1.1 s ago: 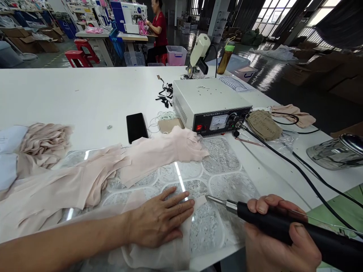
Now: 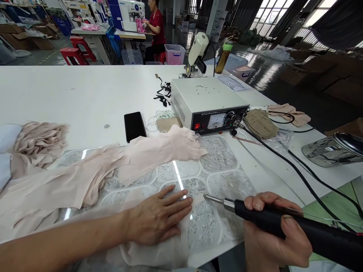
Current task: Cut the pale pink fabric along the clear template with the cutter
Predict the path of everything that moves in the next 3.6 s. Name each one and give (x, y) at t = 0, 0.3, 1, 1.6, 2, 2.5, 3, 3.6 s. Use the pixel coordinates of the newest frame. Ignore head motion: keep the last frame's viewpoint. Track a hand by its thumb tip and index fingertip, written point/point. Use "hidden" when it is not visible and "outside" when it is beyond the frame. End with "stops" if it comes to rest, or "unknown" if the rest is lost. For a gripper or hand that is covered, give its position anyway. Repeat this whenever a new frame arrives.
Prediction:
black handheld cutter with metal tip: (278, 223) (280, 226) (276, 224) (259, 219) (257, 218) (264, 227) stops
right hand: (283, 218)/(279, 207) (286, 223)/(280, 211) (281, 220)/(278, 212) (263, 216)/(259, 206) (260, 216)/(259, 209) (271, 226)/(268, 216) (273, 224)/(267, 213) (268, 223)/(264, 216)

